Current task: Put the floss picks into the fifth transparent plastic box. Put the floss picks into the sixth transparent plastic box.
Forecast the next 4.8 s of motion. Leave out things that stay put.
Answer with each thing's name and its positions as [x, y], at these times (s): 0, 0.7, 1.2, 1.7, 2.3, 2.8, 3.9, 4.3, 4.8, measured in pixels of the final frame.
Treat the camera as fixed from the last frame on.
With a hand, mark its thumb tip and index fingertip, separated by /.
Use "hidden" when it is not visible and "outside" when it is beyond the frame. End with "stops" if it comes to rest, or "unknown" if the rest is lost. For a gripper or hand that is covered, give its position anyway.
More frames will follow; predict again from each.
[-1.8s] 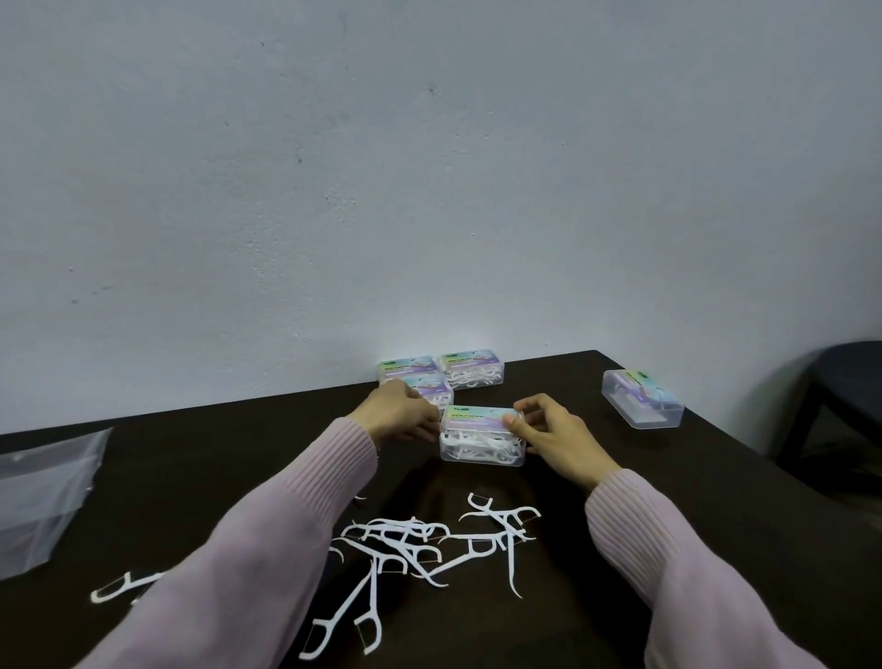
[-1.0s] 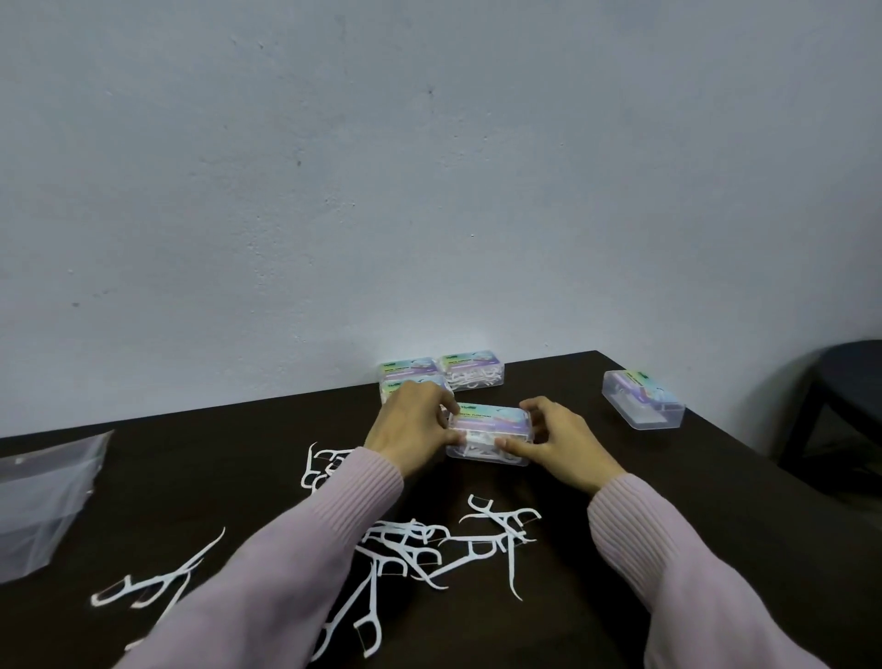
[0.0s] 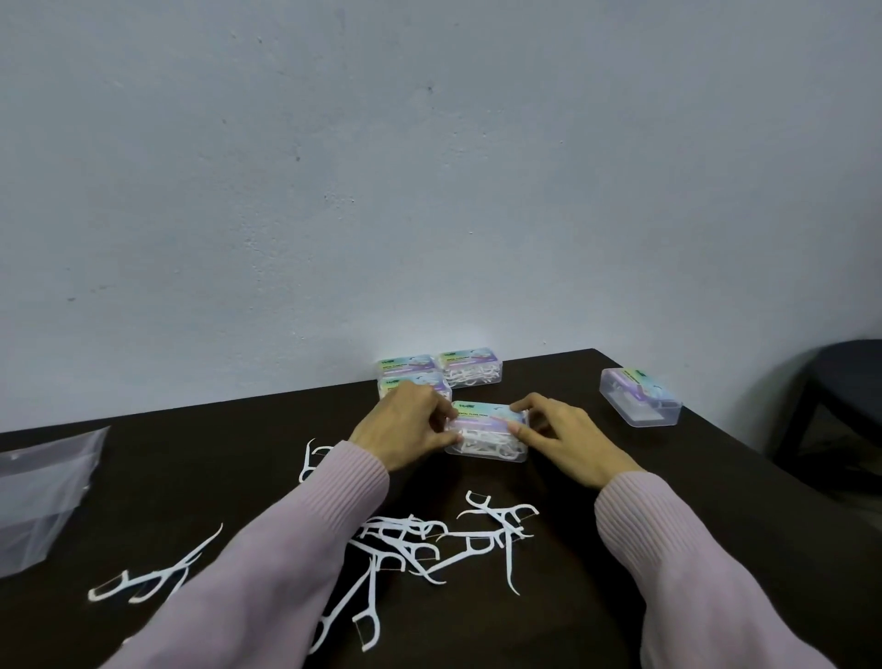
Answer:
clear floss pick box with pastel label: [487, 430] [487, 432] [488, 431] [490, 433] [497, 417] [503, 391] [483, 381] stops
clear floss pick box with pastel label: [641, 397] [641, 397] [641, 397] [641, 397] [641, 397] [641, 397] [641, 397] [668, 400] [629, 390]
left hand: [464, 430]/[460, 400] [455, 436]/[459, 409] [462, 443]/[459, 392] [466, 440]/[469, 401] [477, 432]/[471, 387] [427, 403]/[426, 377] [450, 396]/[451, 377] [531, 405]/[536, 384] [576, 391]/[579, 361]
right hand: [505, 424]/[507, 409] [504, 426]/[498, 410] [500, 441]/[510, 389] [510, 426]/[513, 400] [514, 406]/[524, 389] [514, 388]/[535, 379] [491, 382]/[502, 379] [591, 401]/[598, 379] [613, 403]/[642, 374]

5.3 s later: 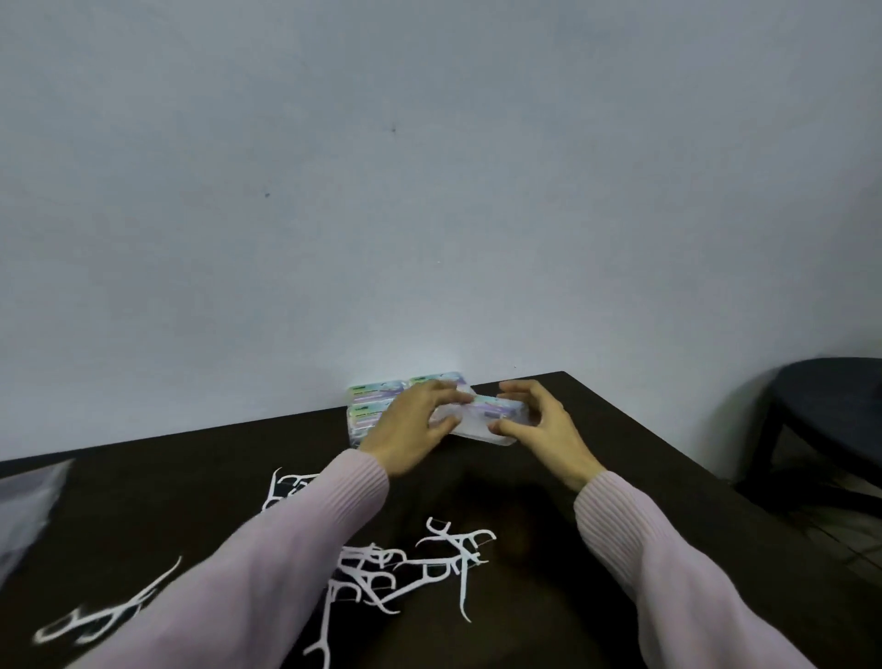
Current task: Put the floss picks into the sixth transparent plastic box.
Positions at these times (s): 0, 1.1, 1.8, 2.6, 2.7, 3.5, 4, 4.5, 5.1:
clear floss pick box with pastel label: [482, 418] [410, 447] [449, 455] [411, 479] [412, 479] [393, 485] stops
bunch of white floss picks: [378, 572] [378, 572] [297, 561] [307, 561] [308, 561] [275, 571] [269, 574] [272, 573] [281, 559]
left hand: [459, 410]/[473, 391] [398, 438]/[391, 394] [425, 544]/[449, 509] [331, 483]/[330, 454] [331, 488]/[330, 467] [162, 553]/[183, 522] [142, 610]/[143, 584] [206, 614]/[220, 568] [224, 569]/[219, 562]
right hand: [486, 422]/[496, 384] [421, 445]/[451, 431] [453, 459]/[478, 399] [448, 489]/[434, 449] [451, 483]/[440, 449] [296, 506]/[257, 478] [294, 509]/[269, 496] [293, 563]/[285, 523] [287, 530]/[292, 526]

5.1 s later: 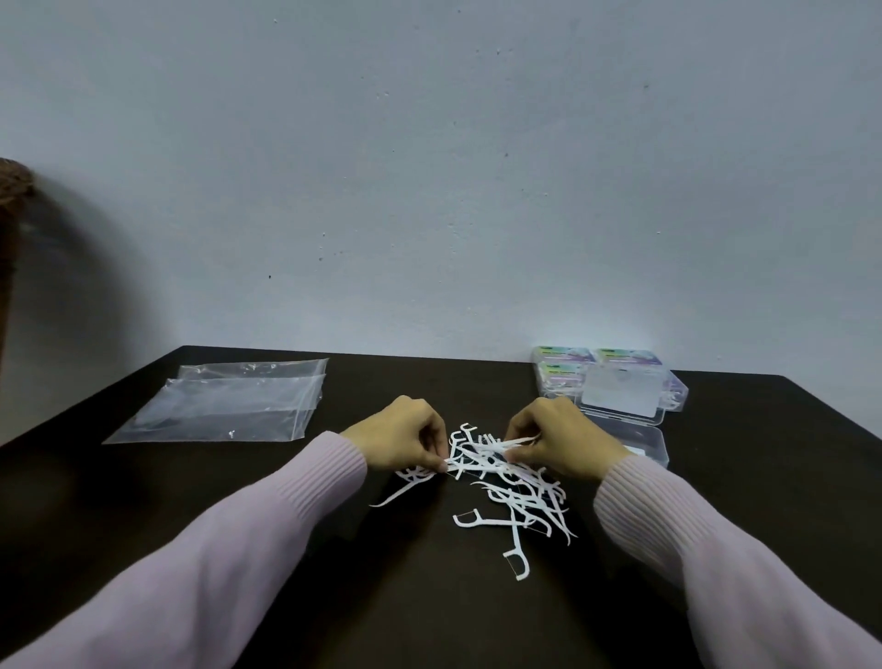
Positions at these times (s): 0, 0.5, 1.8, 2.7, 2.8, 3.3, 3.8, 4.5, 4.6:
bunch of white floss picks: [493, 472] [513, 449] [513, 485] [513, 485] [494, 475] [483, 482] [492, 479] [500, 471] [501, 468]
left hand: [449, 465]/[446, 459] [496, 419]/[490, 417] [624, 420]/[626, 413] [423, 456]/[431, 426] [407, 474]/[415, 431] [433, 480]/[444, 447] [461, 483]/[487, 431] [475, 472]/[479, 456] [477, 469]/[482, 453]
right hand: [499, 450]/[502, 449] [559, 407]/[556, 410] [636, 431]/[624, 419] [503, 524]/[514, 457] [503, 529]/[512, 458] [511, 501]/[516, 477] [519, 490]/[524, 476] [530, 457]/[533, 450] [537, 448]/[540, 443]

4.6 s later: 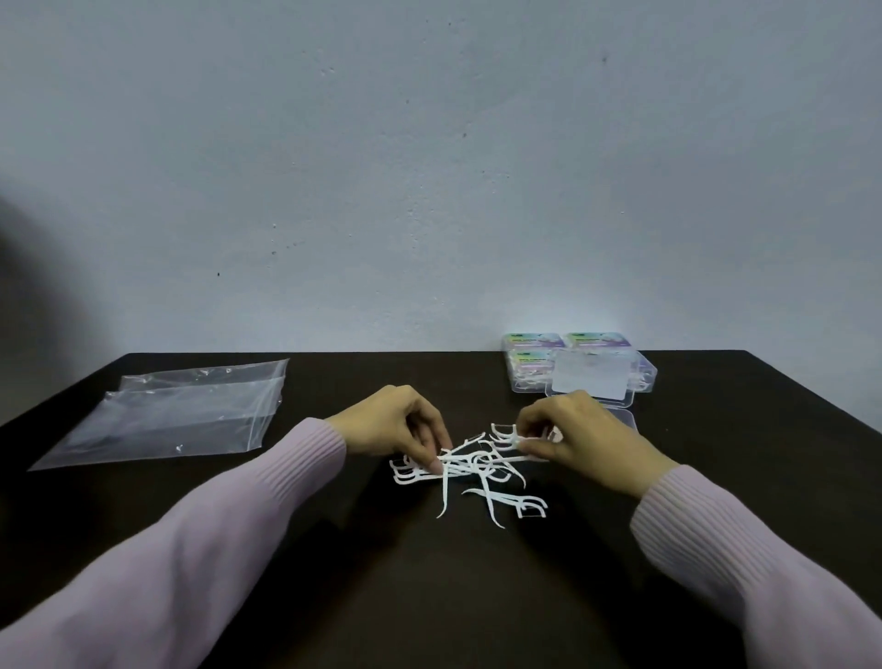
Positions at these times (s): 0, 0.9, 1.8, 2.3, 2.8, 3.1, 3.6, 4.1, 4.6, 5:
bunch of white floss picks: [471, 466] [534, 391] [578, 406] [584, 413] [571, 431] [571, 431] [469, 469] [475, 468] [480, 444] [505, 441]
left hand: [448, 468]/[452, 451] [518, 393]/[516, 391] [574, 403]/[569, 396] [577, 407]/[575, 400] [554, 412]/[562, 405] [462, 452]/[473, 430] [436, 470]/[439, 457] [448, 463]/[443, 458] [444, 441]/[441, 446] [492, 447]/[493, 440]
right hand: [509, 441]/[512, 436] [594, 417]/[594, 413] [595, 418]/[592, 411] [577, 432]/[600, 435] [578, 423]/[587, 422] [493, 483]/[507, 454] [513, 469]/[513, 465] [520, 462]/[527, 446] [531, 439]/[544, 441] [559, 417]/[567, 416]

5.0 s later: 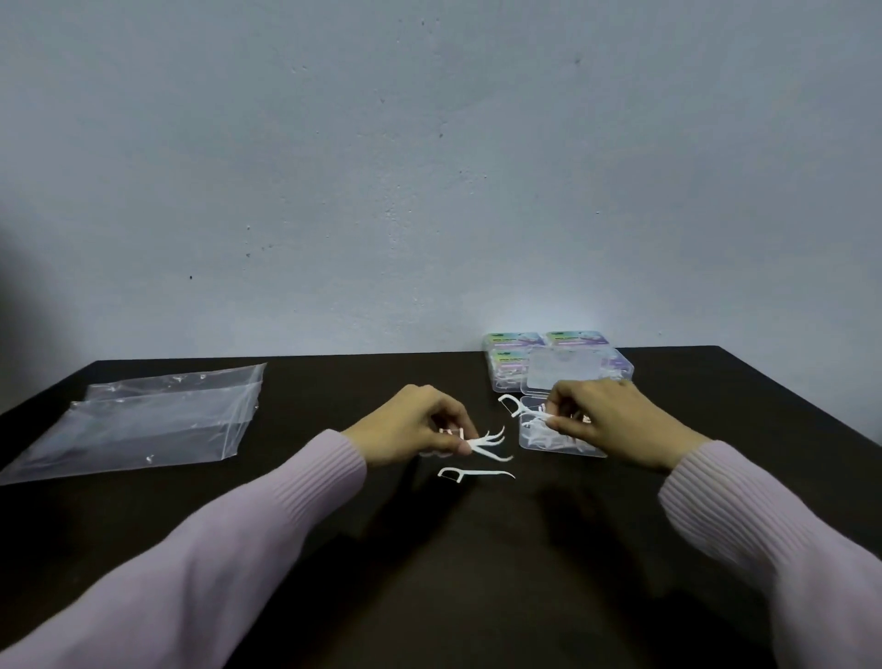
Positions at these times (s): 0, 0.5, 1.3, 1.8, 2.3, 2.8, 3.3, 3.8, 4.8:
clear floss pick box with pastel label: [560, 414] [560, 414] [560, 414] [560, 414] [560, 414] [560, 414] [583, 409] [590, 406] [579, 396]
bunch of white floss picks: [485, 441] [493, 467] [567, 409] [563, 430] [570, 430] [567, 430] [575, 417] stops
left hand: [472, 448]/[474, 441] [482, 456]/[478, 445] [566, 397]/[561, 383] [564, 414]/[562, 391] [563, 412]/[575, 407] [538, 404]/[559, 398] [514, 384]/[524, 358] [552, 381]/[548, 380] [563, 374]/[536, 337]
right hand: [538, 416]/[546, 414] [565, 403]/[565, 401] [606, 392]/[600, 394] [594, 403]/[594, 404] [600, 416]/[594, 407] [596, 405]/[583, 411] [609, 404]/[612, 368] [618, 372]/[611, 378] [570, 369]/[589, 328]

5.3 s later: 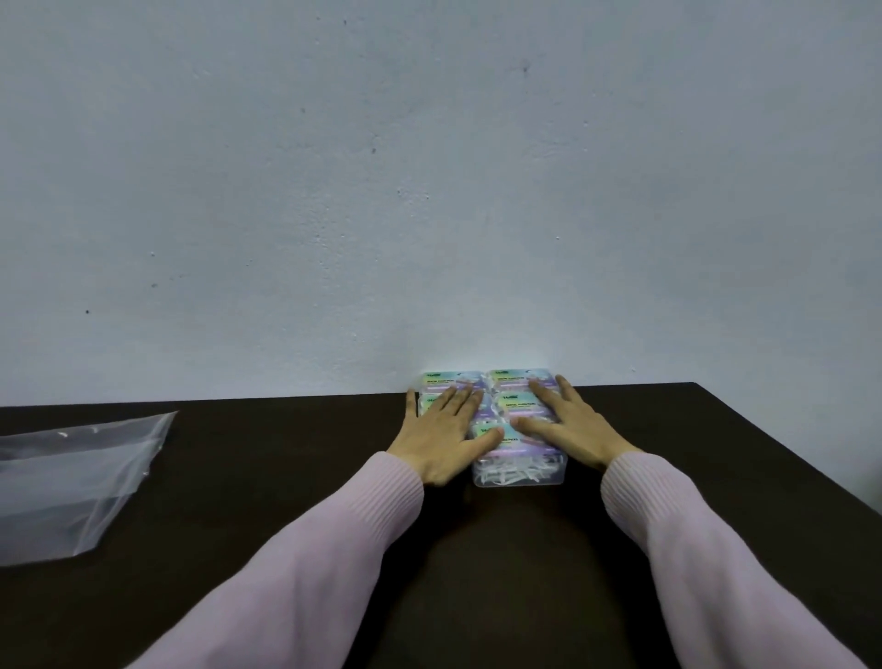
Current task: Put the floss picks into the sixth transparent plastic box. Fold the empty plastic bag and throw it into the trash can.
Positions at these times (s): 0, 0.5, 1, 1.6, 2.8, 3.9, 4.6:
clear floss pick box with pastel label: [518, 452] [398, 460] [412, 454] stops
clear plastic bag: [69, 486] [69, 486] [69, 486] [104, 485] [143, 437] [167, 436] [48, 493]
left hand: [499, 428]/[480, 383] [381, 429]/[375, 385] [209, 434]/[223, 400] outside outside [57, 448]/[72, 424] outside
right hand: [509, 418]/[527, 376] [396, 421]/[427, 379] [244, 444]/[262, 418] [106, 487]/[172, 440] [160, 435]/[141, 418] [85, 445]/[104, 415] outside

